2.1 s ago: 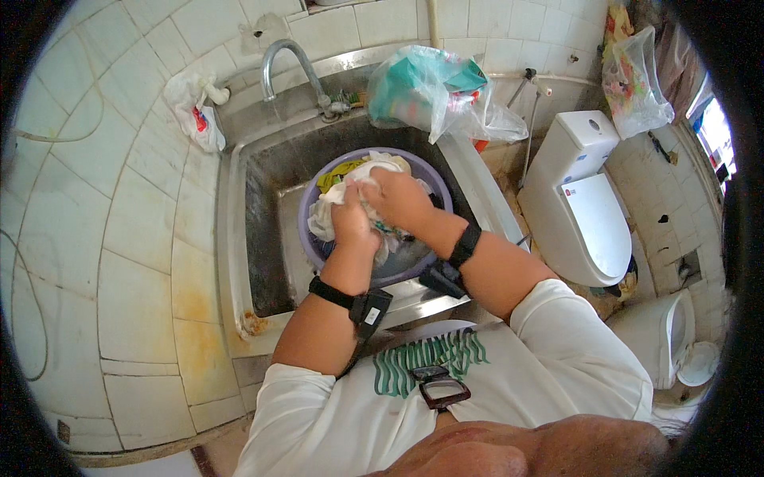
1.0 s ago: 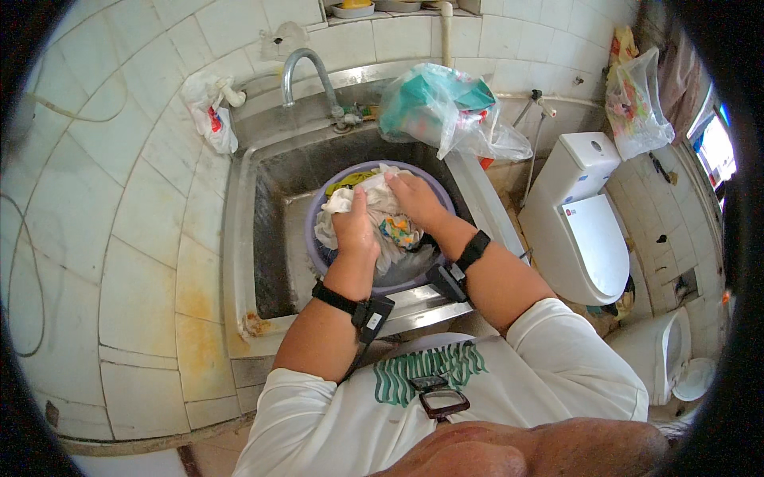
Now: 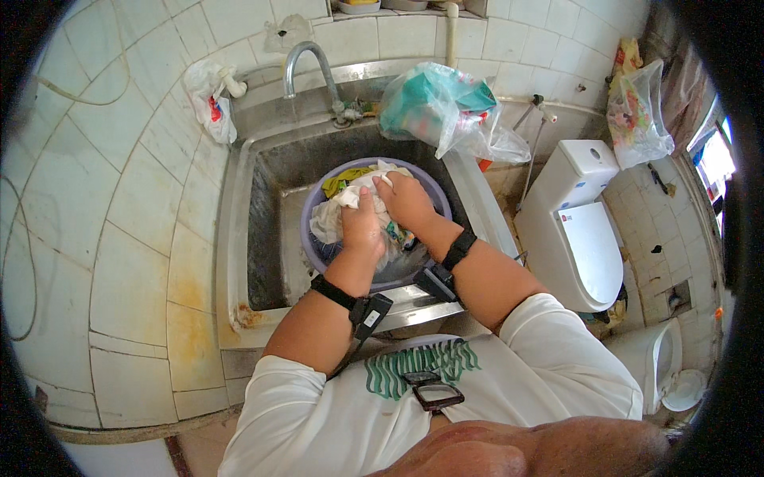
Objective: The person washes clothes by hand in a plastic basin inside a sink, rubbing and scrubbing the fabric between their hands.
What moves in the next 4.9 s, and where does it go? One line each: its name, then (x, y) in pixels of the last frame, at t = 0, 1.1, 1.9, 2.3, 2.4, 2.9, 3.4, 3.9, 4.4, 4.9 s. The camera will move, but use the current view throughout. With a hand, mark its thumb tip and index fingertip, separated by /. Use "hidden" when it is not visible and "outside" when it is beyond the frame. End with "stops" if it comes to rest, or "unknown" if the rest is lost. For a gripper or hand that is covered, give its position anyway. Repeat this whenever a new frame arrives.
left hand: (363, 188)/(368, 184) (362, 187)/(369, 182) (364, 185)/(368, 183) (327, 180)/(355, 171) (326, 182)/(352, 172) (347, 185)/(372, 184) (347, 189)/(377, 187) (349, 190)/(379, 189) (358, 185)/(379, 184) (360, 183)/(382, 183)
right hand: (373, 184)/(384, 187) (364, 198)/(374, 200) (375, 182)/(383, 192) (364, 206)/(371, 195) (365, 203)/(370, 192) (362, 198)/(371, 189) (359, 206)/(368, 199) (360, 210)/(367, 202) (372, 186)/(381, 188) (377, 181)/(386, 184)

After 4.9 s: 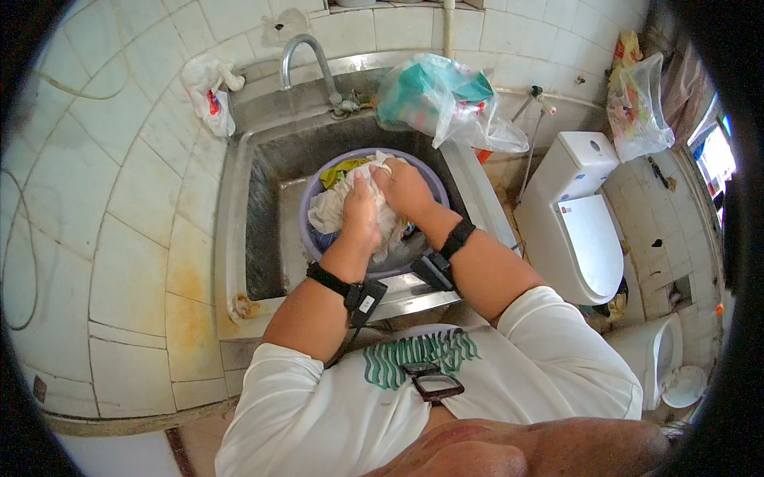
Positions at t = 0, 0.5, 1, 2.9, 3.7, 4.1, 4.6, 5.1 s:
left hand: (357, 173)/(379, 173) (368, 176)/(362, 174) (364, 170)/(363, 168) (359, 174)/(382, 172) (384, 183)/(383, 182) (379, 192)/(378, 200) (347, 169)/(345, 159) (328, 188)/(334, 180)
right hand: (374, 171)/(383, 174) (422, 132)/(412, 142) (402, 141)/(398, 146) (371, 175)/(380, 173) (385, 156)/(391, 164) (380, 182)/(377, 167) (382, 178)/(380, 168) (386, 217)/(376, 201)

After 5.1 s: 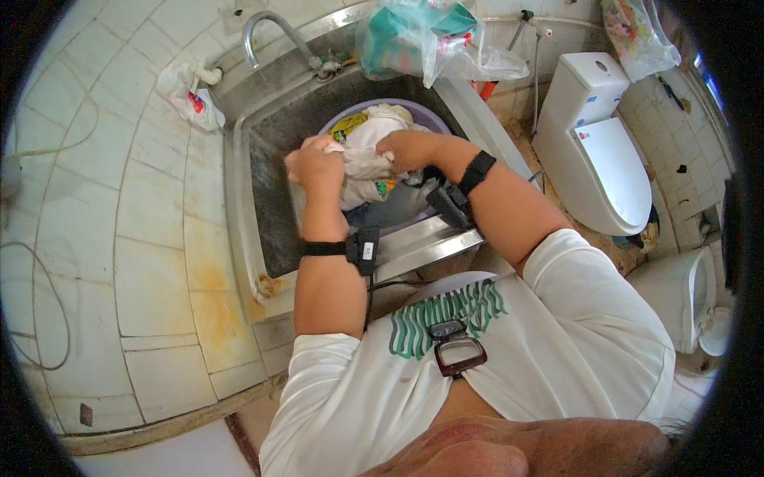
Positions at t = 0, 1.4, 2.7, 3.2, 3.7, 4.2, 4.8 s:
left hand: (326, 153)/(330, 143) (385, 169)/(389, 174) (349, 127)/(369, 121) (354, 129)/(374, 126) (357, 134)/(374, 128) (355, 137)/(373, 133) (347, 132)/(367, 127)
right hand: (393, 169)/(379, 154) (397, 148)/(383, 136) (370, 126)/(377, 127) (367, 130)/(376, 135) (359, 142)/(367, 144) (352, 153)/(360, 151) (357, 138)/(369, 139)

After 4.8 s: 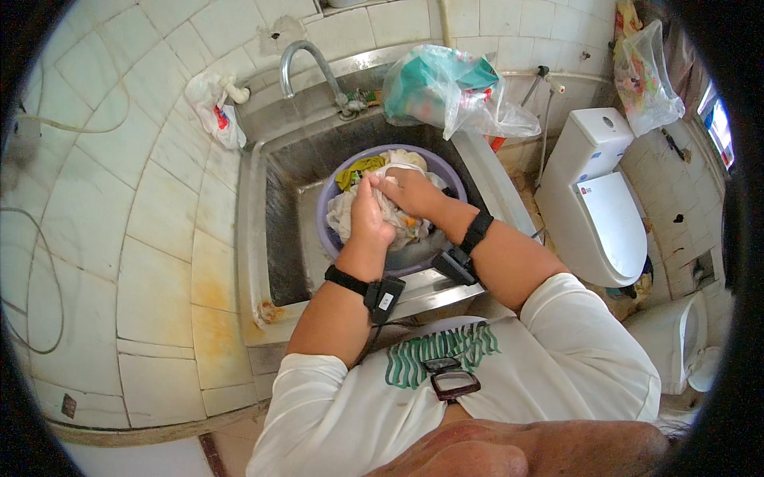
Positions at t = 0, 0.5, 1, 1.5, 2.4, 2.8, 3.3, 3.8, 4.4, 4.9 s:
left hand: (365, 173)/(384, 171) (375, 173)/(398, 172) (374, 173)/(397, 173) (380, 174)/(401, 173) stops

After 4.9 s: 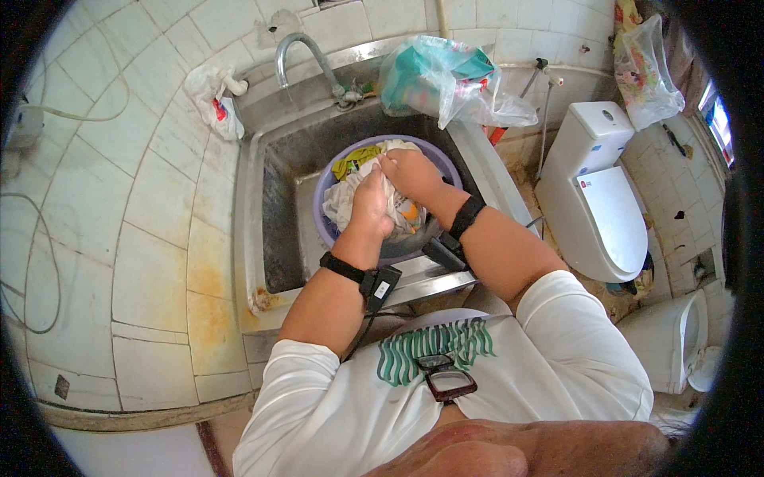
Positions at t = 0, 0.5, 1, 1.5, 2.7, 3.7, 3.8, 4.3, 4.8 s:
white garment with colorful print: (372, 194) (373, 193) (375, 194) (380, 196) (390, 182) (383, 189) stops
left hand: (376, 164)/(395, 162) (375, 162)/(396, 160) (377, 162)/(395, 162) (345, 163)/(359, 161) (339, 157)/(344, 149) (388, 234)/(381, 233) (389, 237)/(382, 239) (383, 240)/(385, 227) (362, 163)/(359, 156)
right hand: (381, 162)/(386, 168) (383, 159)/(387, 165) (384, 155)/(391, 165) (371, 176)/(380, 173) (403, 133)/(402, 128) (423, 237)/(409, 229) (425, 239)/(414, 232) (425, 230)/(410, 228) (399, 169)/(393, 154)

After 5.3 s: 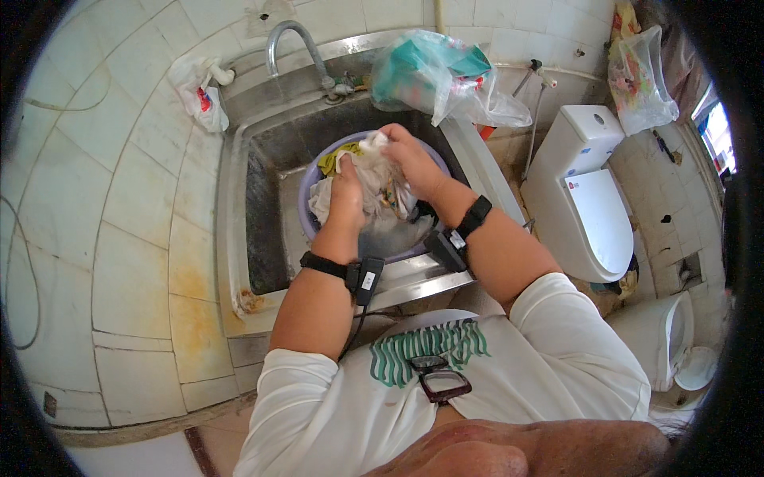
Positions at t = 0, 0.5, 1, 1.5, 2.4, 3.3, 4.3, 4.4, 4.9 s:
white garment with colorful print: (370, 186) (367, 192) (361, 194) (359, 198) (359, 200) (363, 197) (362, 196) (364, 194) (371, 190)
left hand: (346, 153)/(365, 158) (360, 152)/(385, 147) (345, 157)/(370, 152) (350, 159)/(375, 157) (360, 163)/(382, 162) (359, 164)/(381, 170) (363, 158)/(387, 160) (376, 155)/(394, 155) (372, 158)/(373, 150)
right hand: (377, 149)/(373, 140) (376, 148)/(380, 148) (362, 162)/(371, 157) (360, 166)/(367, 162) (367, 162)/(372, 162) (371, 160)/(377, 163) (377, 147)/(382, 154) (387, 137)/(390, 147) (381, 138)/(378, 150)

